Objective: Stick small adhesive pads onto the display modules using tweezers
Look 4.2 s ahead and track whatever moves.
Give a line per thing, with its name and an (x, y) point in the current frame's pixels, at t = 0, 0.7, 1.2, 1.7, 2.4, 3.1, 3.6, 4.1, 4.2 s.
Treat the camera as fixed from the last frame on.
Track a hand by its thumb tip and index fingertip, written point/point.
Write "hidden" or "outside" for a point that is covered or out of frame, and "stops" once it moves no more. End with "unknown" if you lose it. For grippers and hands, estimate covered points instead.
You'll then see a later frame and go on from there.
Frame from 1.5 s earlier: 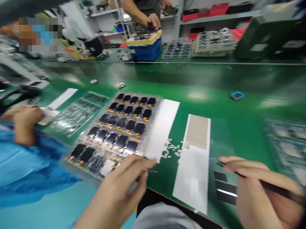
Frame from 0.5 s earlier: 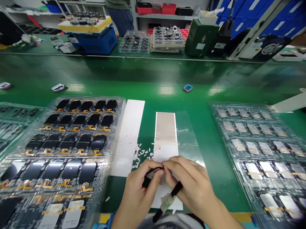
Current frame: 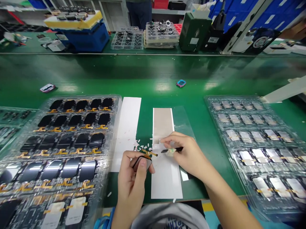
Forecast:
black tweezers with taped grip: (171, 150) (181, 151) (182, 158) (181, 132) (201, 135) (197, 153) (197, 154) stops
display module with orange flex cable: (142, 163) (151, 168) (150, 166) (161, 165) (157, 158) (154, 156) (154, 158) stops
small beige adhesive pad: hidden hidden hidden hidden (163, 140) (155, 159) stops
left hand: (144, 156)/(144, 162) (151, 163)/(152, 164) (154, 161)/(152, 163) (163, 167)/(169, 160) (159, 156)/(163, 154) (148, 150)/(151, 150) (149, 152)/(152, 153) stops
right hand: (170, 149)/(160, 148) (156, 160)/(159, 167) (157, 159)/(157, 163) (170, 132)/(172, 136) (186, 134)/(191, 134) (183, 151)/(189, 152) (181, 151)/(188, 153) stops

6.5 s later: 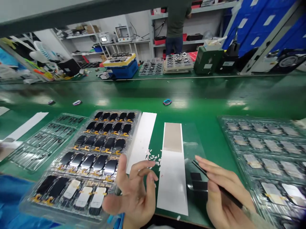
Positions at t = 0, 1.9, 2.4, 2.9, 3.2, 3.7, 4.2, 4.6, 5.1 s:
black tweezers with taped grip: (225, 191) hidden hidden hidden (188, 208) (185, 205) (176, 176) (187, 166) (186, 165)
display module with orange flex cable: (58, 187) hidden hidden (156, 172) (161, 181) (165, 180) (165, 191) (152, 176) (153, 176)

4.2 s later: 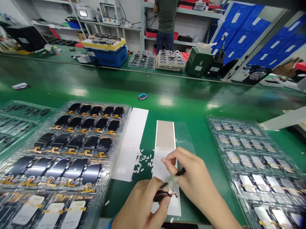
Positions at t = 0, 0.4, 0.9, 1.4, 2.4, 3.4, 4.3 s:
black tweezers with taped grip: (173, 178) (183, 166) (183, 165) (180, 167) (177, 158) (196, 145) (205, 148)
display module with orange flex cable: (161, 195) (147, 181) (148, 181) (150, 181) (149, 178) hidden (166, 163)
left hand: (163, 196)/(169, 195) (150, 176)/(150, 177) (153, 175)/(154, 174) (153, 176)/(153, 177) (153, 172)/(152, 177) (168, 171)/(177, 170) (167, 165)/(171, 163)
right hand: (169, 159)/(169, 167) (156, 166)/(160, 169) (155, 174)/(157, 179) (152, 178)/(158, 180) (164, 159)/(163, 168) (184, 143)/(185, 146) (194, 144)/(196, 147)

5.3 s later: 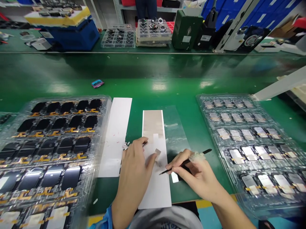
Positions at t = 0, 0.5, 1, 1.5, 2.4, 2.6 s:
black tweezers with taped grip: (186, 162) (198, 170) (190, 171) (190, 158) stops
display module with orange flex cable: (144, 143) (144, 144) (144, 143) (148, 165) stops
small beige adhesive pad: (158, 163) (161, 162) (155, 177) (149, 167) (153, 166) (153, 166)
left hand: (155, 152)/(149, 142) (155, 152)/(148, 142) (154, 151)/(149, 141) (145, 158)/(146, 157) (150, 156)/(149, 161) (150, 158)/(149, 161)
right hand: (175, 165)/(175, 168) (181, 168)/(182, 168) (178, 168)/(179, 170) (177, 158)/(179, 160) stops

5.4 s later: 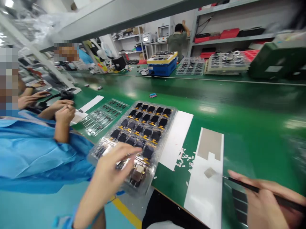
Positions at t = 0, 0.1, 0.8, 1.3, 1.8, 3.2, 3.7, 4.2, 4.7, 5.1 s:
black tweezers with taped grip: hidden hidden (222, 199) (216, 193) (217, 190) (230, 182) (233, 181) (258, 162) (242, 160) (243, 160)
display module with orange flex cable: hidden (169, 170) (198, 168) (196, 171) (195, 172) (195, 171) (195, 172) (204, 175) (208, 176) (208, 176)
left hand: (134, 156)/(139, 149) (166, 168)/(169, 170) (206, 167)/(207, 170) (201, 170)/(208, 170) (200, 169)/(206, 171) (199, 168)/(197, 168) (201, 169)/(195, 167) (204, 176)/(210, 177) (206, 176)/(216, 174) (205, 175)/(216, 174)

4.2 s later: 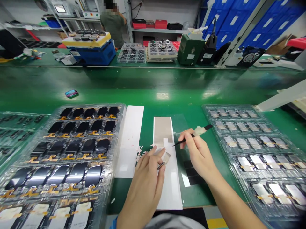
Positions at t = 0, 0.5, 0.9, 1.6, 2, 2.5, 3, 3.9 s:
black tweezers with taped grip: (192, 135) (184, 136) (185, 137) (184, 138) (182, 137) (195, 134) (203, 161) (201, 161)
display module with orange flex cable: (161, 166) (165, 163) (166, 163) (166, 163) (167, 162) (166, 159) (162, 162) (161, 162)
small beige adhesive pad: hidden hidden hidden (163, 143) (165, 142) (168, 141) (162, 160) (163, 159)
left hand: (162, 166)/(166, 164) (164, 164)/(171, 157) (163, 164)/(171, 157) (163, 163)/(171, 156) (163, 162)/(170, 156) (163, 162)/(170, 159) (158, 153)/(159, 156) (157, 151)/(158, 156)
right hand: (185, 132)/(179, 141) (173, 135)/(176, 138) (173, 135)/(176, 138) (173, 137)/(175, 139) (171, 137)/(175, 138) (183, 133)/(186, 135) (188, 157)/(192, 160) (188, 157)/(192, 160)

